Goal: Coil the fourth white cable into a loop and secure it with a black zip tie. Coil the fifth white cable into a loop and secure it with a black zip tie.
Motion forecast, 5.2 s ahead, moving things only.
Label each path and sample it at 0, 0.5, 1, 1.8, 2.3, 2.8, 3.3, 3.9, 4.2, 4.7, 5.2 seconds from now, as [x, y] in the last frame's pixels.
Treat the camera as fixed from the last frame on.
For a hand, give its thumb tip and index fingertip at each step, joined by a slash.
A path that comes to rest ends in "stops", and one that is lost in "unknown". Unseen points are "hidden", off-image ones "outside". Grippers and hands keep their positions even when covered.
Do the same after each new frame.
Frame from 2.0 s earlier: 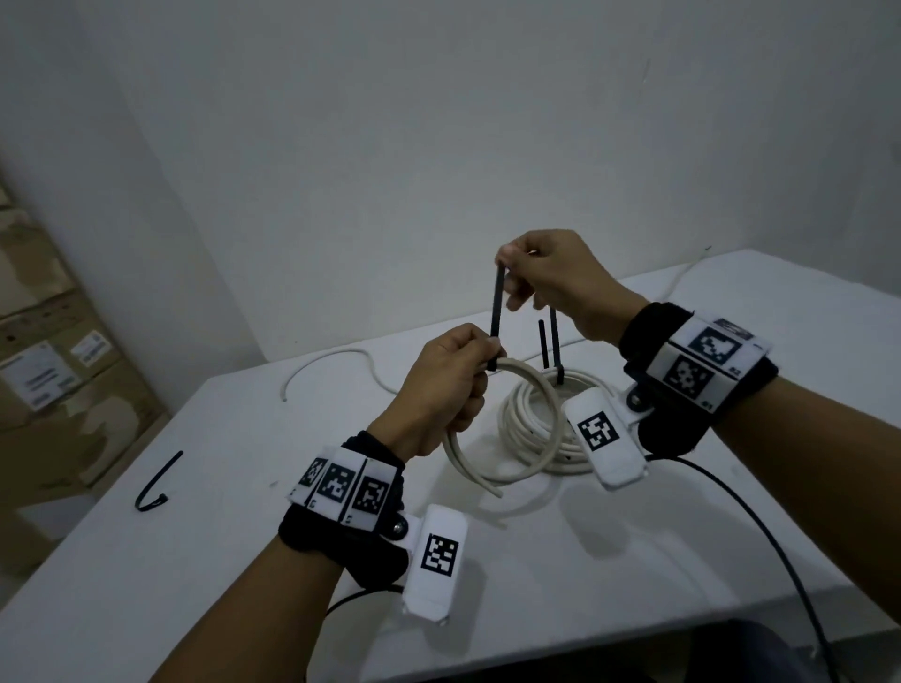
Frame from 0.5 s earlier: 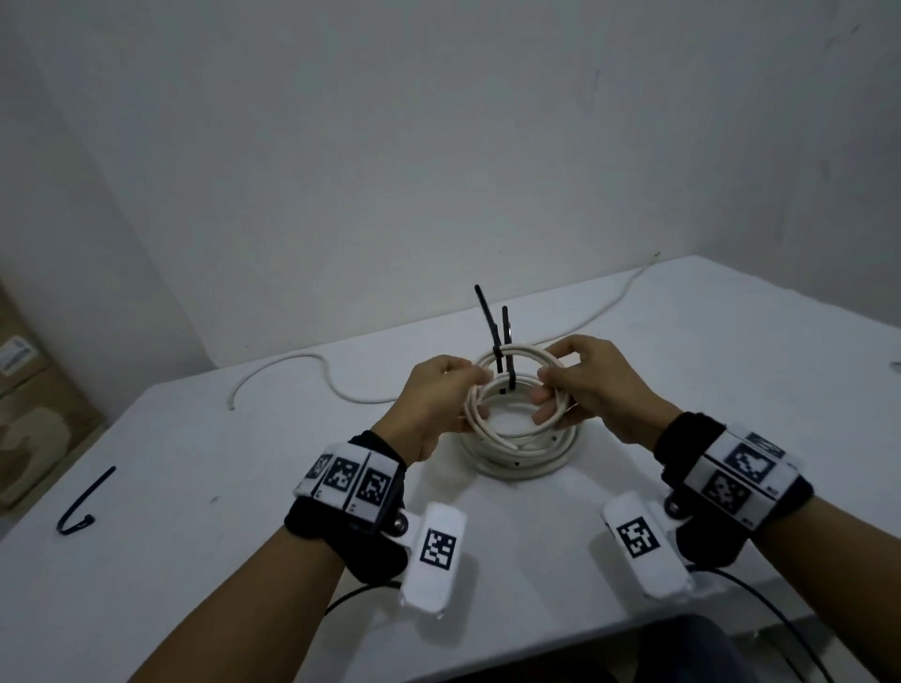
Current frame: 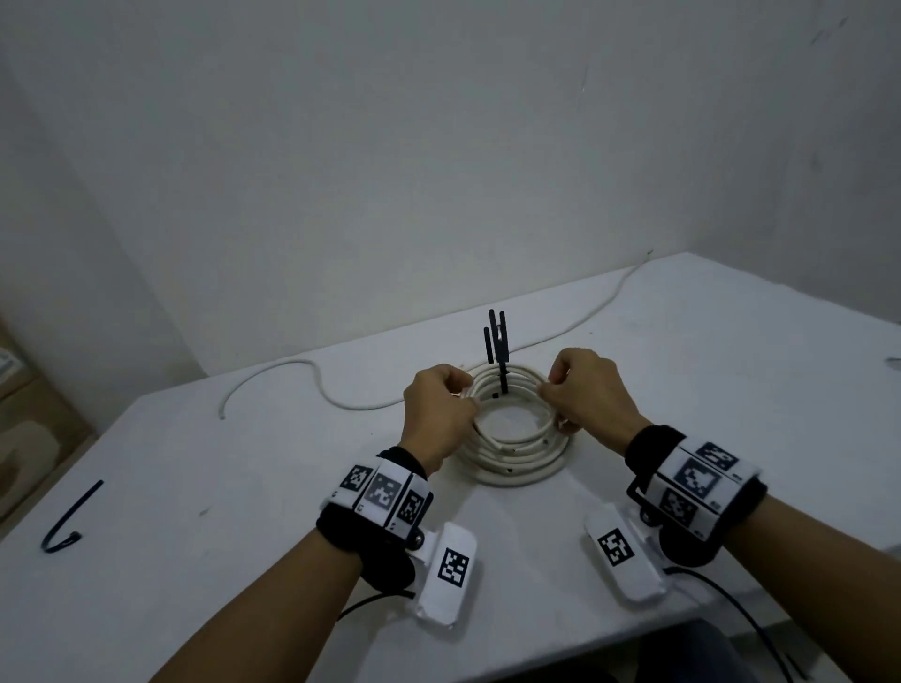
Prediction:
white cable coil: [511, 406] [507, 409] [479, 421] stops
white cable: [465, 370] [465, 370] [465, 370] [465, 370] [313, 344] [284, 164] [255, 100] [305, 287] [296, 314] [285, 240] [281, 242]
left hand: [476, 397]/[474, 382] [489, 419]/[477, 371] [435, 365]/[419, 343] [318, 397]/[329, 380] [326, 347]/[331, 345] [216, 196]/[242, 214] [311, 272]/[293, 254] [286, 270]/[295, 285] [201, 310]/[216, 329] [283, 258]/[284, 307] [259, 312]/[277, 323]
right hand: [548, 386]/[554, 388] [537, 393]/[552, 393] [488, 356]/[513, 351] unknown

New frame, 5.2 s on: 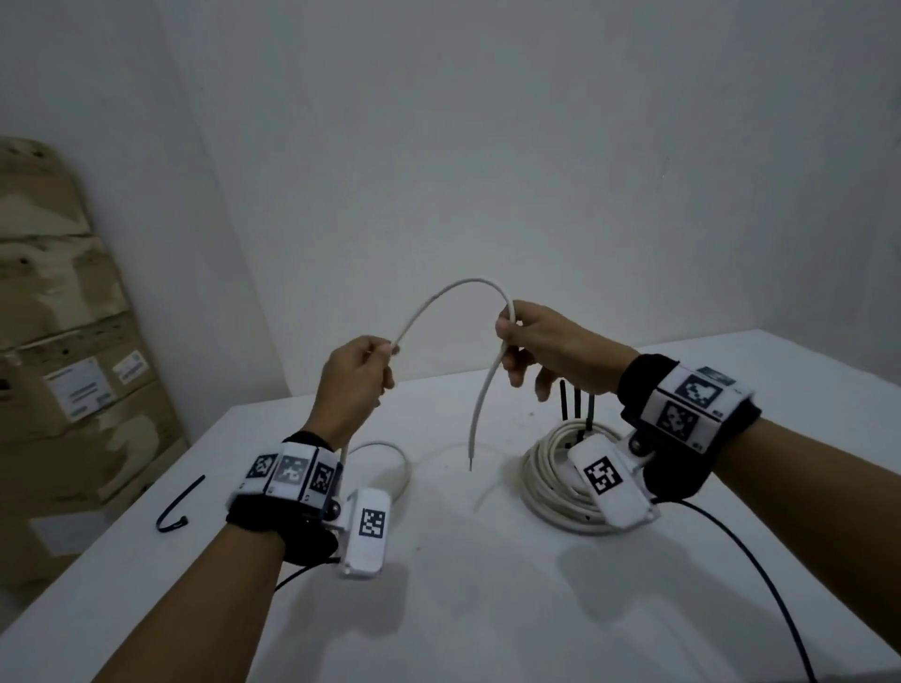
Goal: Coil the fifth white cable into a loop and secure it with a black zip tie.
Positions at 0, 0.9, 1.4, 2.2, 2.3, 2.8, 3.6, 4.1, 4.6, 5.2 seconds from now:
white cable: [442, 292] [481, 365] [479, 372] [460, 414] [455, 401] [463, 411] [432, 364] [426, 403] [462, 409] [482, 399]
left hand: [385, 344]/[398, 354] [432, 364]/[440, 379] [440, 354]/[457, 364] [439, 347]/[455, 363] [433, 347]/[447, 359] [420, 375]/[438, 378] [396, 326]/[398, 330] [378, 362]/[377, 364] [432, 360]/[439, 368] [455, 345]/[465, 354]
right hand: [496, 319]/[502, 336] [469, 398]/[474, 396] [449, 397]/[462, 411] [463, 353]/[482, 357] [469, 355]/[491, 361] [473, 368]/[495, 379] [441, 435]/[430, 468] [484, 368]/[477, 367] [477, 354]/[451, 355] [485, 345]/[470, 346]

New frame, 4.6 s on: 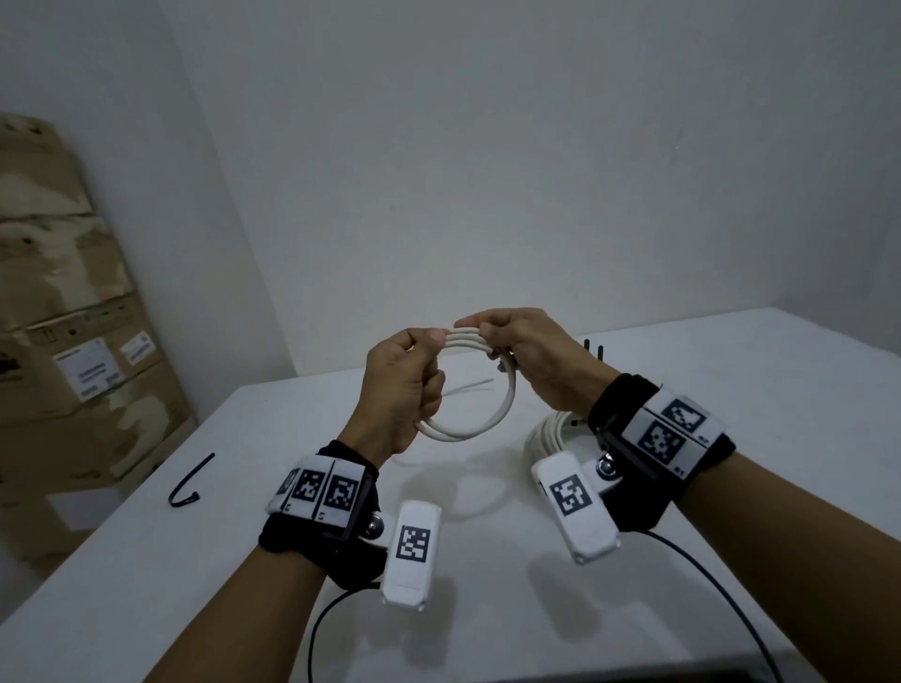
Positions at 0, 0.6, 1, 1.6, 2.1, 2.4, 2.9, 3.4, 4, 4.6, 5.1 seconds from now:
white cable: [467, 384] [488, 374] [491, 357] [447, 300] [418, 346] [452, 361] [455, 361] [461, 364] [448, 358] [420, 351] [418, 365]
left hand: [437, 336]/[445, 343] [460, 320]/[471, 330] [462, 311]/[460, 322] [408, 274]/[419, 282] [369, 303]/[379, 316] [406, 318]/[415, 330] [426, 305]/[421, 304] [433, 303]/[432, 320] [424, 289]/[421, 312] [370, 293]/[374, 317] [373, 310]/[375, 333]
right hand: [483, 330]/[457, 331] [491, 320]/[476, 321] [490, 301]/[475, 303] [478, 351]/[473, 390] [502, 349]/[499, 342] [490, 319]/[467, 315] [471, 293]/[462, 309] [469, 292]/[456, 311] [467, 303]/[450, 307] [462, 384]/[469, 382] [457, 383]/[438, 369]

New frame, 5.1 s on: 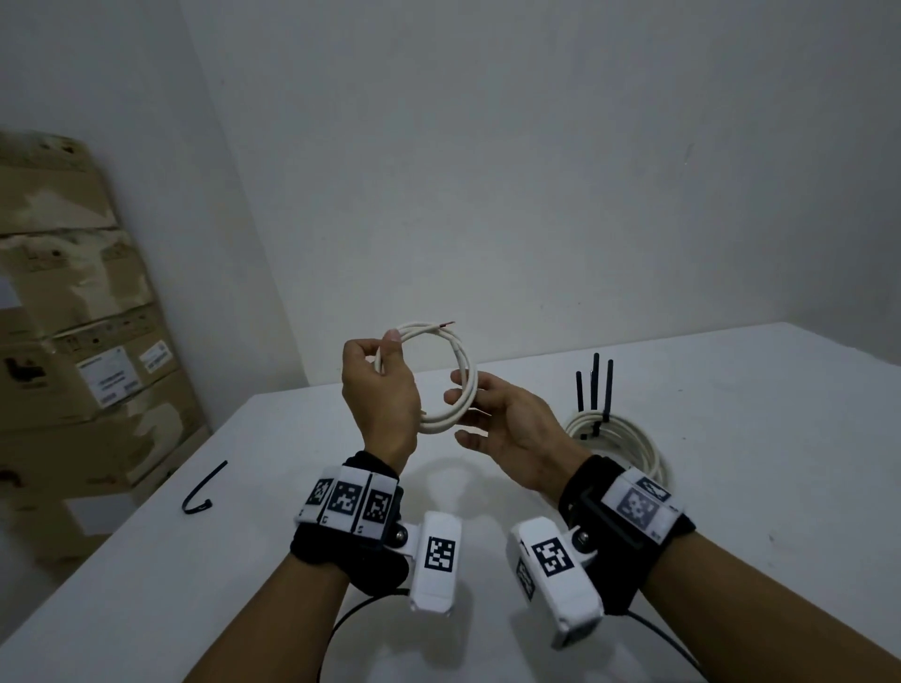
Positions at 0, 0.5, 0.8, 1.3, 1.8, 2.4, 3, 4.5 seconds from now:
white cable: [429, 377] [446, 382] [454, 393] [459, 404] [454, 404] [452, 403] [462, 415] [423, 433]
left hand: [386, 323]/[388, 346] [419, 330]/[416, 348] [432, 339]/[428, 355] [444, 349]/[441, 364] [443, 340]/[436, 360] [442, 335]/[435, 355] [461, 346]/[451, 365] [405, 362]/[405, 397]
right hand: [467, 396]/[449, 382] [483, 359]/[493, 355] [493, 375]/[498, 371] [492, 383]/[502, 392] [495, 376]/[498, 385] [491, 383]/[494, 380] [499, 359]/[497, 366] [481, 392]/[481, 410]

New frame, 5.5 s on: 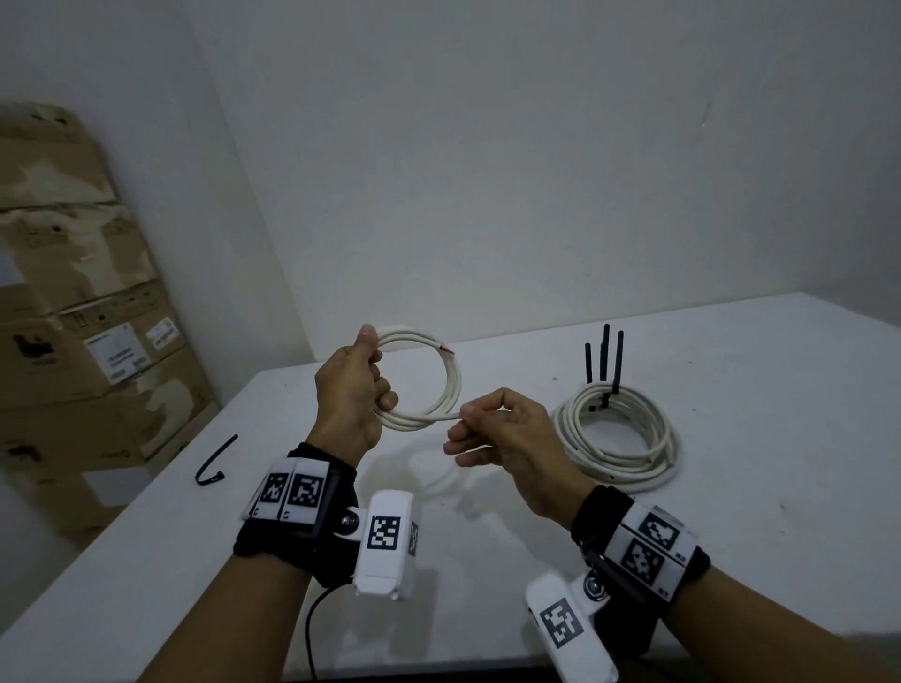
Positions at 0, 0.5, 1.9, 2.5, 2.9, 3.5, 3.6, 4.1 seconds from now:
white cable: [415, 379] [418, 385] [405, 403] [206, 473] [105, 500] [153, 486] [174, 481] [380, 421]
black zip tie: [210, 460] [210, 460] [210, 460] [210, 460] [210, 460] [235, 469] [239, 470] [415, 370]
left hand: [370, 323]/[379, 351] [370, 332]/[381, 361] [386, 334]/[385, 368] [190, 416]/[172, 422] [88, 445]/[63, 453] [129, 439]/[119, 441] [151, 432]/[136, 437] [361, 378]/[353, 377]
right hand: [463, 407]/[469, 411] [447, 392]/[433, 403] [471, 373]/[476, 377] [306, 430]/[308, 436] [221, 473]/[221, 467] [229, 482]/[228, 480] [255, 462]/[257, 462] [443, 359]/[448, 354]

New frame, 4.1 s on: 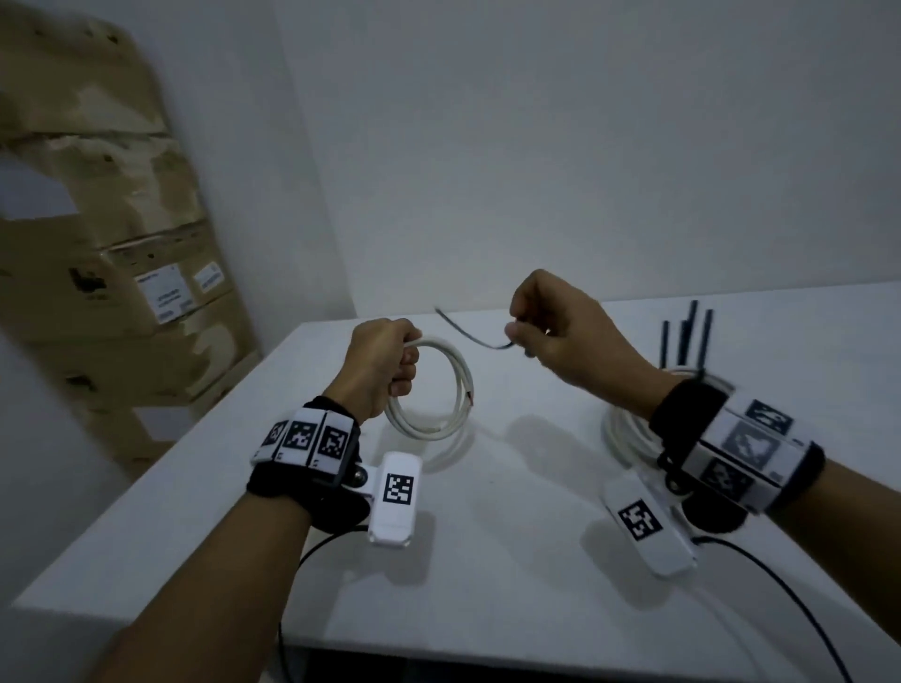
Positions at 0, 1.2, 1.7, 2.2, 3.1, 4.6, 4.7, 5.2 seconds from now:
white cable: [428, 389] [560, 375] [569, 379] [575, 380] [571, 385] [608, 409] [609, 407] [642, 434]
black zip tie: [473, 337] [566, 306] [580, 315] [613, 319] [624, 332] [621, 350] [620, 344] [650, 319]
left hand: [410, 341]/[403, 339] [555, 316]/[557, 314] [564, 313]/[568, 306] [588, 318]/[585, 319] [594, 328]/[598, 332] [634, 310]/[633, 329] [630, 313]/[632, 330] [652, 363]/[636, 365]
right hand: [507, 326]/[515, 322] [587, 332]/[609, 344] [602, 341]/[626, 336] [633, 295]/[627, 283] [635, 309]/[628, 303] [622, 298]/[627, 313] [620, 286]/[627, 302] [648, 249]/[669, 274]

